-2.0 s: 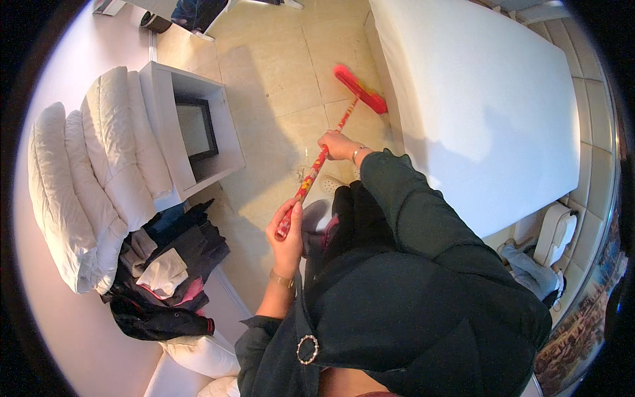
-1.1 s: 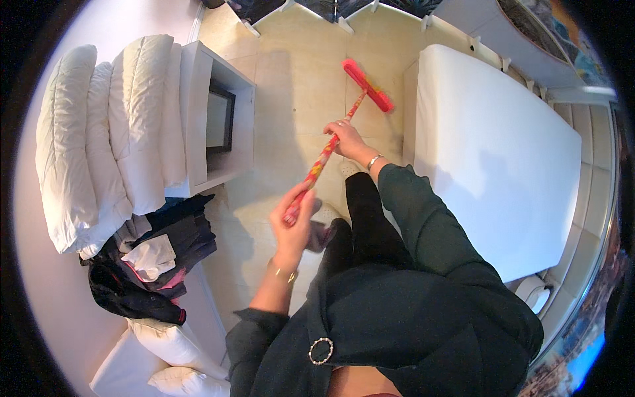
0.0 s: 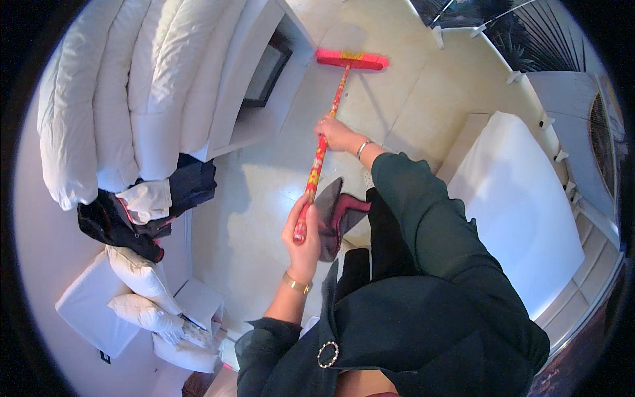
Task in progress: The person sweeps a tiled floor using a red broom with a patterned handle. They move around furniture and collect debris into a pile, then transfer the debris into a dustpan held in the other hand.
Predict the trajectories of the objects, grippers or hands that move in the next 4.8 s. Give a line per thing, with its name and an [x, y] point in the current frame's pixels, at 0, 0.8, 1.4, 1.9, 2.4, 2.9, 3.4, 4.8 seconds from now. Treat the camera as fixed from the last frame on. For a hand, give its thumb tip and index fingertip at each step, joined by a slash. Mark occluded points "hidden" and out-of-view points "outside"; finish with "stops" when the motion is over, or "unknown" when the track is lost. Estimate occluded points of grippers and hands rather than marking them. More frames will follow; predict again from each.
red broom with patterned handle: [333, 109] [261, 280] [327, 220] [348, 196] [269, 261] [225, 309] [298, 298] [350, 263]
gray and pink cloth: [334, 216] [253, 352] [285, 297] [302, 295] [241, 326] [213, 362] [240, 329] [300, 303]
left hand: [310, 207]/[309, 195] [263, 348]/[261, 342] [304, 309]/[295, 295] [309, 276]/[309, 265] [237, 319]/[238, 313] [207, 353]/[207, 349] [260, 340]/[259, 335] [301, 313]/[304, 303]
right hand: [320, 143]/[321, 140] [273, 283]/[272, 281] [321, 220]/[324, 217] [332, 200]/[334, 197] [263, 259]/[262, 257] [225, 306]/[225, 303] [290, 279]/[294, 279] [332, 254]/[332, 254]

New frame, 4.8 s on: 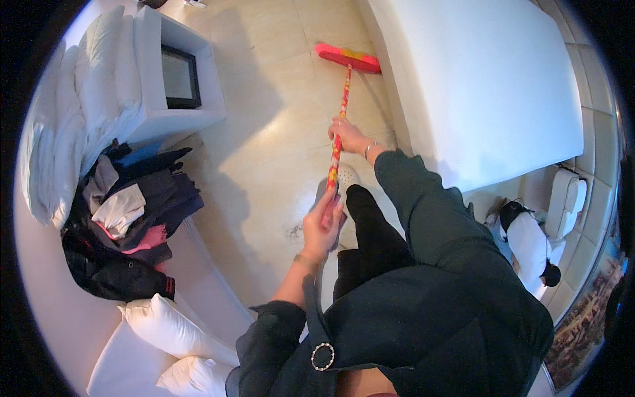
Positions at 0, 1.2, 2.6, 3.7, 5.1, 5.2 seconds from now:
red broom with patterned handle: [343, 111] [354, 265] [308, 102] [235, 157] [198, 258] [201, 276]
gray and pink cloth: [325, 193] [308, 340] [221, 171] [265, 264] [211, 302] [214, 319]
left hand: [339, 207]/[332, 190] [315, 326]/[312, 315] [270, 156]/[267, 149] [236, 255]/[236, 247] [200, 296]/[200, 293] [207, 315]/[206, 312]
right hand: [333, 142]/[332, 139] [330, 255]/[338, 257] [292, 117]/[302, 123] [257, 191]/[259, 188] [209, 238]/[208, 234] [215, 259]/[213, 256]

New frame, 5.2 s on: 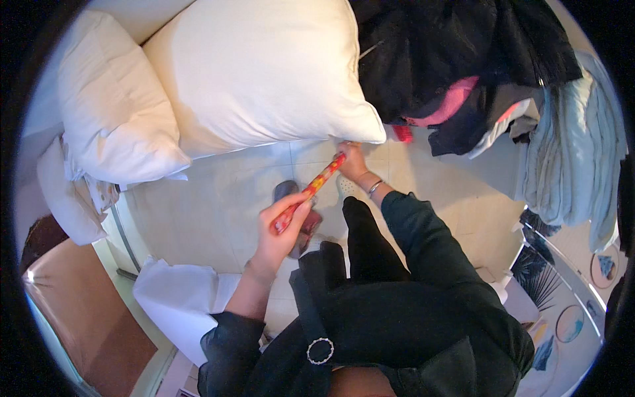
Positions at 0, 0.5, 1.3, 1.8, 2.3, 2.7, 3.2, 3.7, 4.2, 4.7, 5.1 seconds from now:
red broom with patterned handle: [337, 161] [362, 153] [268, 175] [221, 232] [264, 269] [319, 283] [221, 268] [161, 281] [232, 288] [211, 302] [331, 313]
gray and pink cloth: [305, 224] [302, 188] [243, 299] [199, 313] [205, 314] [267, 316] [182, 322] [143, 333] [183, 317] [169, 350] [262, 339]
left hand: [308, 206]/[308, 198] [348, 166]/[346, 157] [234, 281]/[231, 268] [194, 303]/[192, 295] [220, 328]/[219, 320] [274, 324]/[275, 318] [177, 311]/[177, 305] [140, 326]/[139, 321] [184, 313]/[186, 309] [175, 343]/[175, 339] [275, 336]/[281, 332]
right hand: [334, 156]/[340, 156] [376, 134]/[374, 124] [266, 199]/[268, 196] [231, 242]/[229, 240] [260, 264]/[260, 261] [306, 265]/[307, 263] [207, 258]/[206, 256] [159, 274]/[158, 273] [221, 266]/[222, 266] [189, 278]/[191, 278] [312, 285]/[314, 284]

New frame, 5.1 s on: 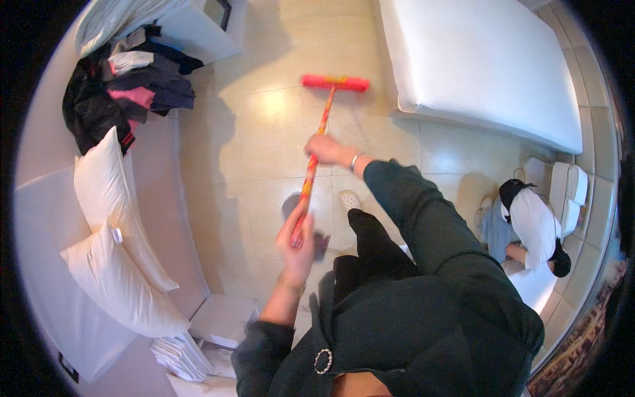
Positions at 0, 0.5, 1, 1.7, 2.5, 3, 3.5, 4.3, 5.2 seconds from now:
red broom with patterned handle: [322, 128] [331, 162] [255, 292] [273, 134] [231, 274] [241, 336] [200, 280] [223, 325] [257, 345]
gray and pink cloth: [316, 240] [318, 259] [267, 369] [237, 223] [255, 346] [272, 394] [235, 331] [257, 354] [285, 381]
left hand: [310, 217]/[304, 204] [308, 251]/[305, 240] [255, 360]/[251, 355] [264, 213]/[259, 201] [243, 343]/[239, 339] [274, 384]/[268, 381] [222, 320]/[218, 315] [251, 352]/[250, 350] [290, 380]/[287, 379]
right hand: [315, 159]/[312, 156] [316, 194]/[310, 186] [264, 303]/[261, 302] [285, 150]/[285, 147] [261, 287]/[260, 287] [273, 327]/[269, 329] [221, 264]/[220, 264] [246, 315]/[245, 317] [284, 338]/[282, 336]

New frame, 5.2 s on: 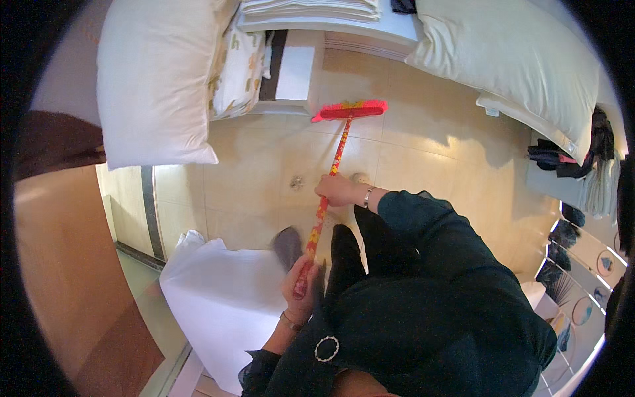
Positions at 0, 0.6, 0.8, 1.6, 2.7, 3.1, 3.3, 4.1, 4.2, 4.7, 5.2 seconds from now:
red broom with patterned handle: [334, 169] [385, 105] [406, 97] [355, 132] [324, 219] [266, 233] [307, 246] [162, 210] [158, 210] [228, 183] [173, 184]
gray and pink cloth: [289, 248] [302, 207] [402, 148] [287, 211] [270, 271] [171, 287] [181, 277] [81, 245] [100, 264] [162, 237] [114, 258]
left hand: [312, 271]/[307, 259] [366, 191]/[362, 174] [391, 158]/[387, 144] [308, 232]/[304, 211] [255, 265]/[258, 256] [194, 303]/[197, 293] [221, 297]/[225, 288] [109, 245]/[111, 241] [103, 252]/[104, 246] [158, 218]/[162, 211] [110, 237]/[115, 230]
right hand: [325, 204]/[326, 200] [362, 138]/[361, 133] [379, 124]/[378, 121] [324, 162]/[324, 158] [295, 219]/[296, 215] [234, 234]/[235, 229] [275, 241]/[276, 237] [154, 208]/[155, 207] [151, 209]/[152, 207] [218, 187]/[219, 184] [170, 199]/[171, 196]

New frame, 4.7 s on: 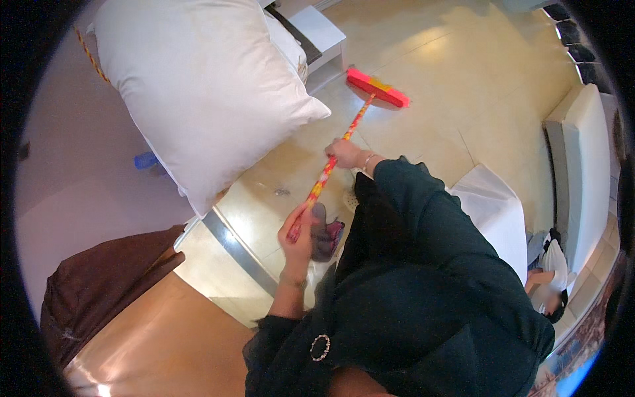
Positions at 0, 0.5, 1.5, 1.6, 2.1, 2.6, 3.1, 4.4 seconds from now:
red broom with patterned handle: [347, 135] [294, 174] [245, 250] [243, 244] [213, 240] [213, 234] [217, 260] [255, 247]
gray and pink cloth: [323, 236] [280, 306] [262, 336] [258, 325] [231, 316] [219, 313] [198, 325] [206, 320]
left hand: [305, 217]/[303, 207] [257, 284]/[257, 274] [250, 324]/[247, 317] [247, 317]/[244, 311] [220, 309]/[219, 305] [211, 308]/[211, 303] [213, 323]/[209, 317] [229, 322]/[227, 313]
right hand: [330, 164]/[330, 160] [293, 207]/[291, 203] [270, 260]/[266, 257] [268, 256]/[265, 254] [240, 256]/[236, 254] [236, 253]/[235, 248] [237, 265]/[235, 263] [259, 257]/[258, 253]

